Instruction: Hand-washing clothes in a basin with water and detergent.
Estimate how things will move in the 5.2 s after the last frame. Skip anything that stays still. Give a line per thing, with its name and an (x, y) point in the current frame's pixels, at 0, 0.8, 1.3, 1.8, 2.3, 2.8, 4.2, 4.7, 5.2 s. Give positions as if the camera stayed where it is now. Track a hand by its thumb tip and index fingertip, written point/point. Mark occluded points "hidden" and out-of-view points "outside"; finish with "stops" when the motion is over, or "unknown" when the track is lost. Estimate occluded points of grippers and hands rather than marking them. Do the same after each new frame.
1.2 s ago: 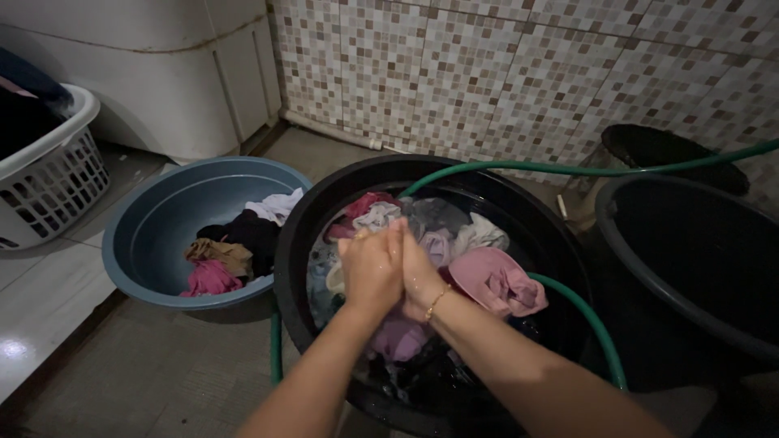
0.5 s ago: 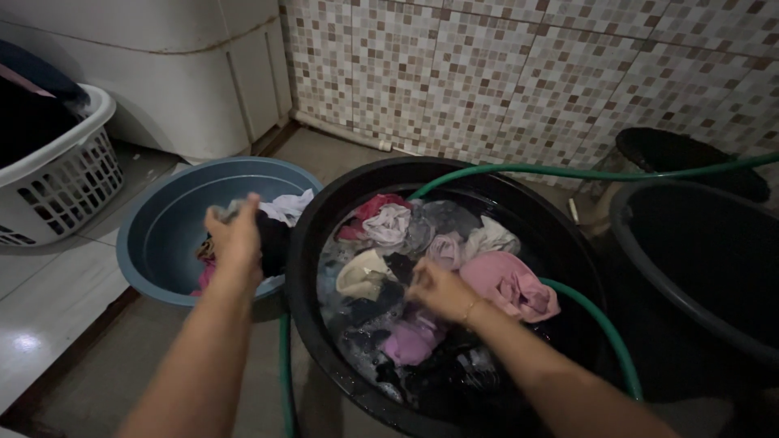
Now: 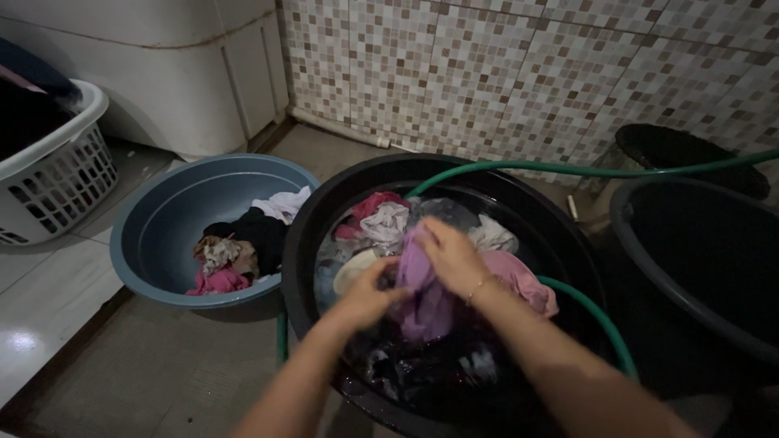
lilac purple garment: (422, 286) (405, 282) (399, 309) (426, 236) (391, 286) (397, 299) (352, 262) (384, 245) (405, 283)
left hand: (404, 285)/(400, 260) (353, 264)/(337, 241) (390, 312)/(381, 300) (402, 277)/(404, 256) (385, 250)/(371, 231) (386, 270)/(390, 280) (321, 219)/(319, 209) (319, 228)/(309, 213) (393, 285)/(381, 283)
right hand: (416, 239)/(421, 237) (448, 250)/(449, 217) (421, 306)/(419, 298) (472, 156)/(469, 156) (415, 268)/(399, 238) (421, 278)/(418, 253) (496, 245)/(491, 252) (488, 217)/(482, 222) (414, 252)/(411, 239)

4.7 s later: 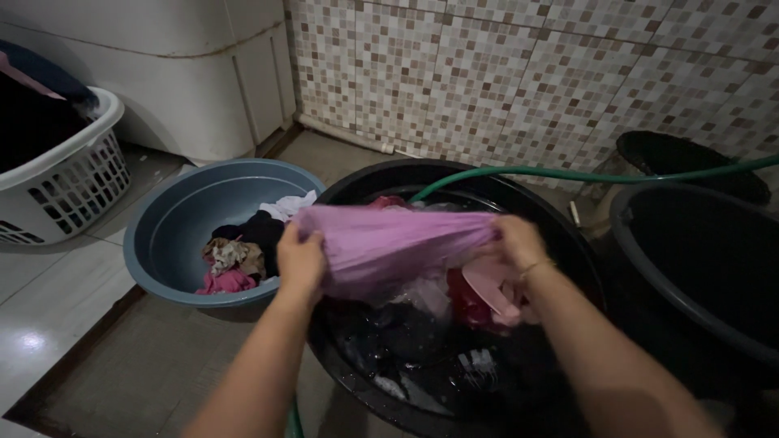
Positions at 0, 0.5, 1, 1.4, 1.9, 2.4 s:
lilac purple garment: (389, 247) (411, 284) (431, 280) (431, 216) (399, 270) (414, 268)
left hand: (327, 231)/(317, 216) (399, 286)/(387, 285) (390, 317)/(393, 288) (371, 255)/(369, 241) (318, 237)/(317, 227) (380, 233)/(380, 220)
right hand: (492, 221)/(485, 225) (419, 255)/(416, 242) (421, 326)/(419, 317) (472, 166)/(482, 129) (461, 260)/(461, 248) (410, 254)/(406, 239)

